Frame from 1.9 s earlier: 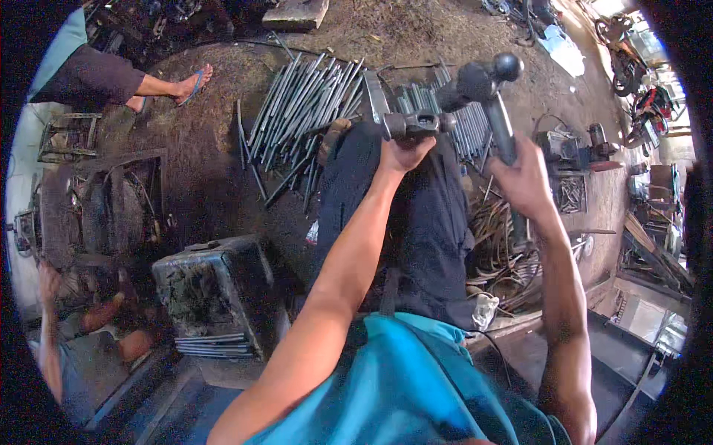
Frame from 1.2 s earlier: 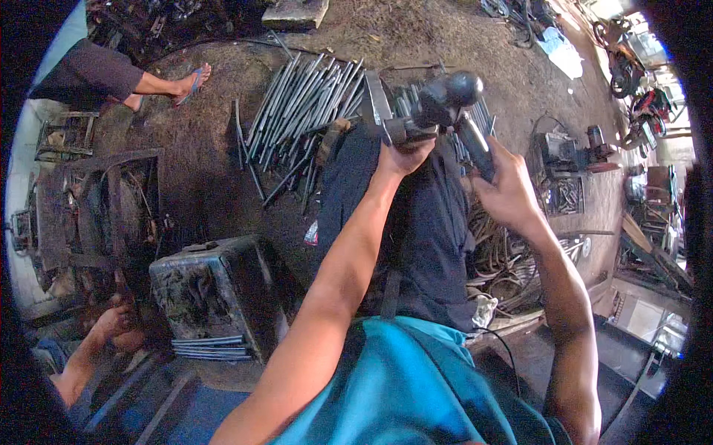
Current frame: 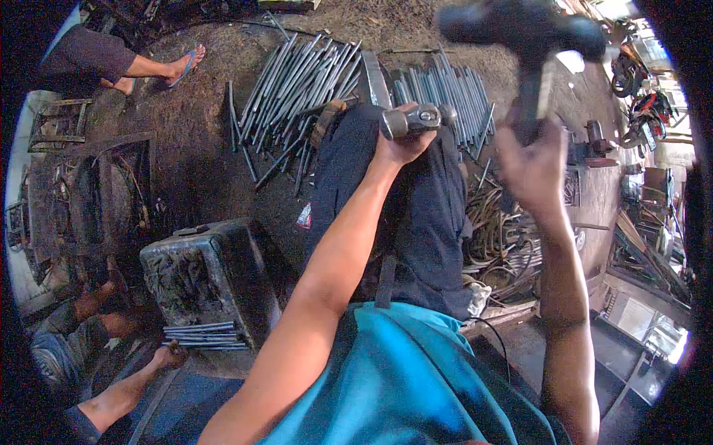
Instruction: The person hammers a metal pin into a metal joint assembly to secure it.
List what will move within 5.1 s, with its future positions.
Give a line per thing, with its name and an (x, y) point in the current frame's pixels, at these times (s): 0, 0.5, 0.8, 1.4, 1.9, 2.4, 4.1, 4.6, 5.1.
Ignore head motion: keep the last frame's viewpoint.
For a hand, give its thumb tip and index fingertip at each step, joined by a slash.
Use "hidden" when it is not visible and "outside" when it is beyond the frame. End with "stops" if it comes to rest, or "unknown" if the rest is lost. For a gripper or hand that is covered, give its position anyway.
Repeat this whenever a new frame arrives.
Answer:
large ball-peen hammer with metal handle: (531, 83) (560, 67) (555, 84) (505, 109) (492, 114) (479, 114) (503, 97) (495, 120) (472, 125)
ball-peen hammer with black wrapped handle: (416, 121) (420, 117) (420, 115) (426, 124) (427, 128) (417, 117) (419, 128) (422, 126) (423, 135)
left hand: (429, 128)/(426, 114) (440, 132)/(424, 105) (434, 132)/(424, 113) (422, 122)/(425, 120) (415, 118)/(418, 124) (414, 121)/(420, 127) (409, 120)/(409, 126) (415, 118)/(416, 122) (431, 132)/(423, 130)
right hand: (494, 132)/(506, 114) (526, 108)/(533, 100) (526, 121)/(535, 113) (495, 147)/(505, 128) (484, 156)/(495, 136) (483, 160)/(493, 137) (492, 146)/(499, 132) (487, 162)/(491, 146) (474, 159)/(480, 140)

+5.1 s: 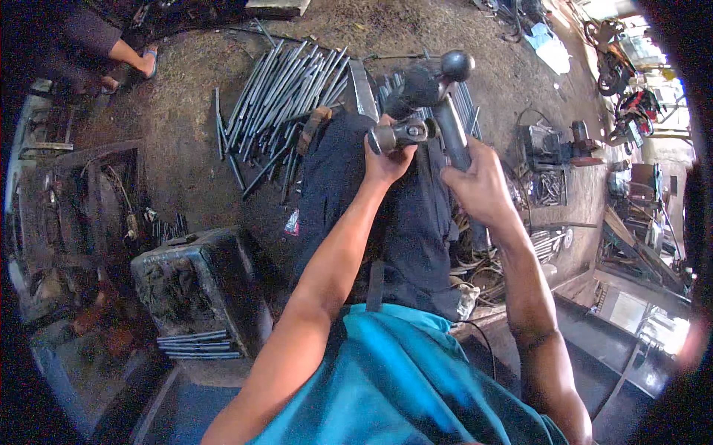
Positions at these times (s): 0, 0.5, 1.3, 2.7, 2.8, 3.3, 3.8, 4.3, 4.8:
large ball-peen hammer with metal handle: (449, 125) (435, 138) (573, 88) (491, 152) (489, 159) (489, 164) (565, 110) (568, 97) (565, 92)
ball-peen hammer with black wrapped handle: (400, 136) (382, 122) (403, 121) (379, 114) (379, 116) (386, 111) (407, 120) stops
left hand: (408, 133)/(400, 131) (387, 116)/(395, 114) (410, 137)/(395, 117) (390, 140)/(387, 121) (388, 142)/(388, 117) (353, 84)/(356, 97) (369, 102)/(374, 120) (375, 108)/(376, 120) (370, 114)/(373, 127)
right hand: (452, 159)/(458, 140) (447, 174)/(453, 145) (509, 142)/(517, 124) (469, 182)/(475, 174) (468, 185)/(474, 177) (473, 192)/(477, 184) (516, 136)/(524, 123) (520, 128)/(525, 120) (510, 126)/(515, 109)

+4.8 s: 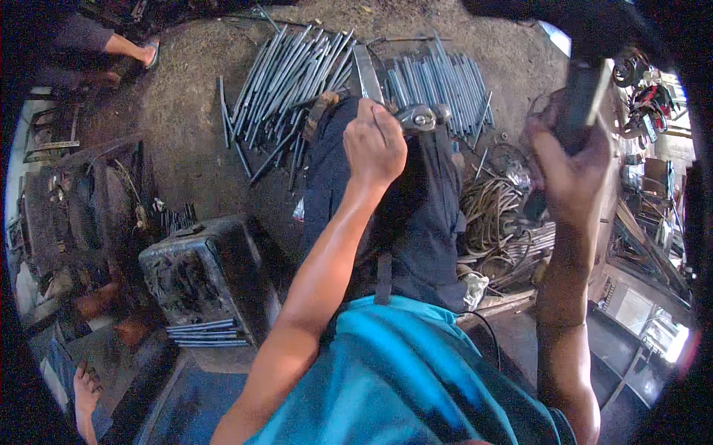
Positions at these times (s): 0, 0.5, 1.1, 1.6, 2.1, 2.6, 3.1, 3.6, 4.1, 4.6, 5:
large ball-peen hammer with metal handle: (584, 95) (550, 90) (624, 113) (604, 104) (583, 92) (487, 120) (460, 178) (500, 184) (492, 177) (469, 178) hidden
ball-peen hammer with black wrapped handle: (418, 119) (412, 119) (417, 119) (412, 118) (411, 118) (414, 119) (397, 95) (395, 104) (404, 110) (396, 101) (395, 109)
left hand: (378, 108)/(381, 121) (377, 104)/(380, 117) (379, 105)/(383, 120) (376, 104)/(379, 117) (377, 100)/(380, 112) (377, 100)/(378, 111) (368, 87)/(371, 101) (357, 90)/(365, 107) (376, 90)/(374, 101) (381, 86)/(369, 96) (368, 100)/(368, 98)
right hand: (523, 128)/(529, 109) (511, 130)/(517, 117) (555, 129)/(565, 123) (546, 128)/(557, 118) (543, 127)/(559, 109) (476, 161)/(482, 142) (461, 205)/(469, 186) (478, 208)/(487, 198) (476, 186)/(476, 187) (464, 192)/(474, 191) (487, 136)/(488, 125)

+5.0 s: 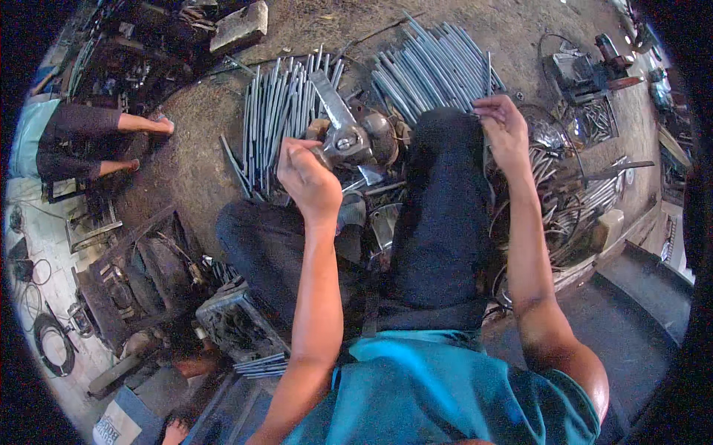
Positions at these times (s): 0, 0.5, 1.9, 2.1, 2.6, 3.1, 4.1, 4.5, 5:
ball-peen hammer with black wrapped handle: (345, 146) (370, 127) (428, 123) (422, 118) (412, 110) (379, 74) (393, 85) (390, 88) (338, 100)
grey metal rod: (489, 76) (489, 76) (489, 76) (489, 76) (489, 76) (489, 76) (480, 81) (456, 75) (428, 31)
left hand: (314, 149)/(311, 148) (318, 131)/(332, 134) (397, 102)/(413, 116) (398, 102)/(405, 112) (418, 74)/(424, 83) (391, 55)/(384, 61) (410, 68)/(405, 72) (411, 64)/(410, 74) (354, 64)/(357, 77)
right hand: (480, 121)/(478, 107) (364, 154)/(351, 134) (433, 153)/(444, 142) (427, 152)/(439, 142) (423, 119)/(432, 101) (495, 92)/(499, 97) (466, 95)/(464, 95) (459, 87)/(449, 86) (444, 55)/(424, 49)

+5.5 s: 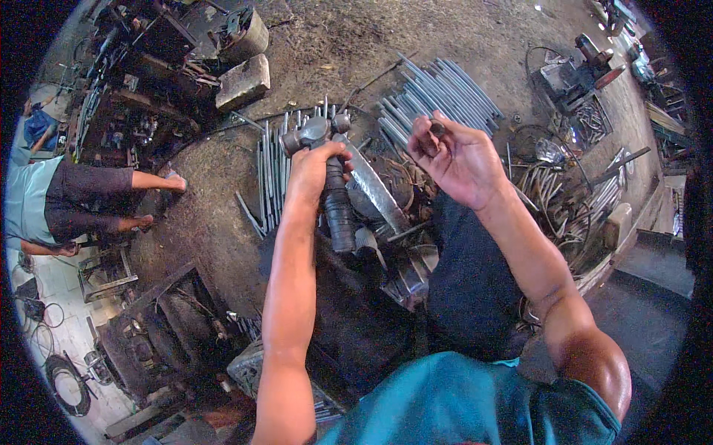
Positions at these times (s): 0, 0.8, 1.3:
ball-peen hammer with black wrapped handle: (332, 180) (363, 194) (373, 182)
grey metal rod: (436, 127) (448, 138) (462, 117)
left hand: (341, 146)/(345, 156) (376, 154)/(380, 162) (388, 148)/(393, 160)
right hand: (441, 114)/(431, 118) (456, 140)/(456, 145) (475, 126)/(472, 129)

